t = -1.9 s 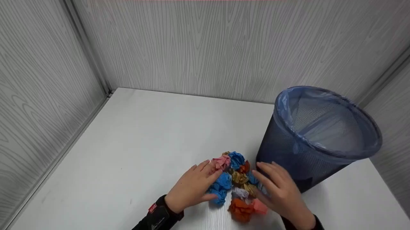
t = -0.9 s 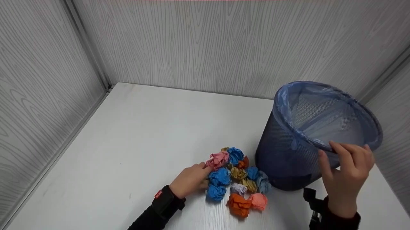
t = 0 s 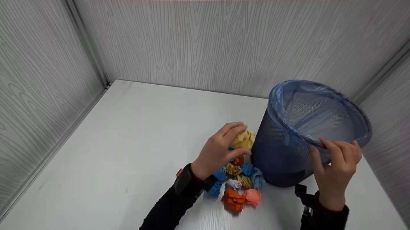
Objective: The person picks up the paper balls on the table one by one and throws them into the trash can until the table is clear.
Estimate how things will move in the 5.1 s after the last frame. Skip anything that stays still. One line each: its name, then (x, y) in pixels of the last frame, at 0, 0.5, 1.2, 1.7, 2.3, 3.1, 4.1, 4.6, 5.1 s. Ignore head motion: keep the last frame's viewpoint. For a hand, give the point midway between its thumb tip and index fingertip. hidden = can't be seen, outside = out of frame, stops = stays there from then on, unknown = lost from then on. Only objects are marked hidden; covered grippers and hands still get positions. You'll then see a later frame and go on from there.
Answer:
pale yellow paper ball: (243, 141) (300, 111) (274, 159) (274, 159) (274, 159) (274, 159) (274, 159) hidden hidden
blue paper ball: (215, 189) (215, 189) (215, 189) hidden hidden (214, 186) (262, 159) (303, 123) (309, 118)
left hand: (246, 136) (301, 109) (264, 152) (228, 185) (213, 188) (215, 179) (264, 155) (303, 122) (307, 115)

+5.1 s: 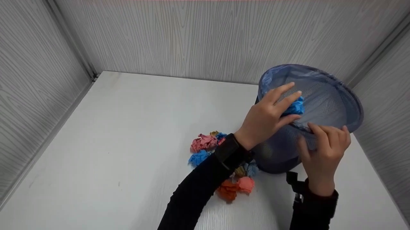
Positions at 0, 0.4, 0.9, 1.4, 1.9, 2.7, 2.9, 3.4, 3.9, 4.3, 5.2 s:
large orange paper ball: (227, 190) (227, 190) (227, 190) (227, 190) (230, 191) (235, 195) (245, 182) (286, 125) (299, 108) (272, 161) (272, 161)
left hand: (296, 102) (272, 123) (238, 171) (228, 185) (226, 187) (231, 188) (240, 177) (278, 121) (293, 101) (284, 114) (249, 196)

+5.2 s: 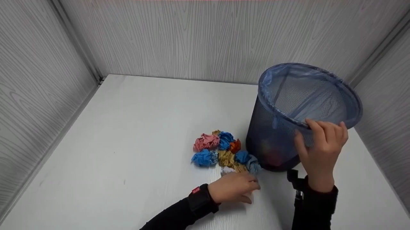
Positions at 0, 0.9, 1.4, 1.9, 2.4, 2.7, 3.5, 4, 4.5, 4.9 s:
salmon paper ball: hidden (246, 187) (245, 188) (248, 181) (252, 165) (254, 152) (292, 100) hidden hidden hidden
left hand: (252, 193) (243, 181) (243, 179) (246, 178) (252, 163) (254, 152) (291, 103) (286, 112) (256, 154) (237, 168)

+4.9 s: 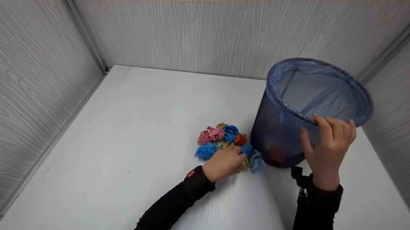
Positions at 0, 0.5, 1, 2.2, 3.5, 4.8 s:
white paper ball: hidden (231, 171) (232, 170) (247, 157) hidden hidden
small mustard paper ball: (245, 164) (245, 164) (245, 164) (245, 164) (245, 164) (239, 177)
left hand: (240, 163) (231, 161) (231, 159) (240, 154) (288, 104) (237, 171)

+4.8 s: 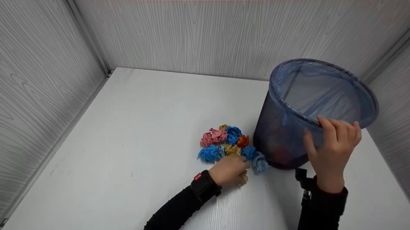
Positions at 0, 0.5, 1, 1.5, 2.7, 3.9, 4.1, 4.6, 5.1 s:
small mustard paper ball: (243, 179) (243, 179) (241, 179) (240, 179) (239, 180) (276, 122) (291, 107) hidden hidden
left hand: (241, 173) (240, 174) (237, 176) (235, 179) (235, 178) (277, 115) (292, 99) (275, 116) (237, 144)

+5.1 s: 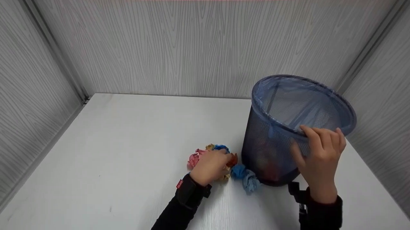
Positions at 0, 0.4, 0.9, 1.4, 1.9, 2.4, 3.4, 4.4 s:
large mustard paper ball: (225, 175) (227, 172) hidden hidden hidden hidden (238, 160) (240, 153)
left hand: (226, 164) (221, 173) (224, 173) (228, 169) (226, 169) (225, 172) (233, 157) (237, 152)

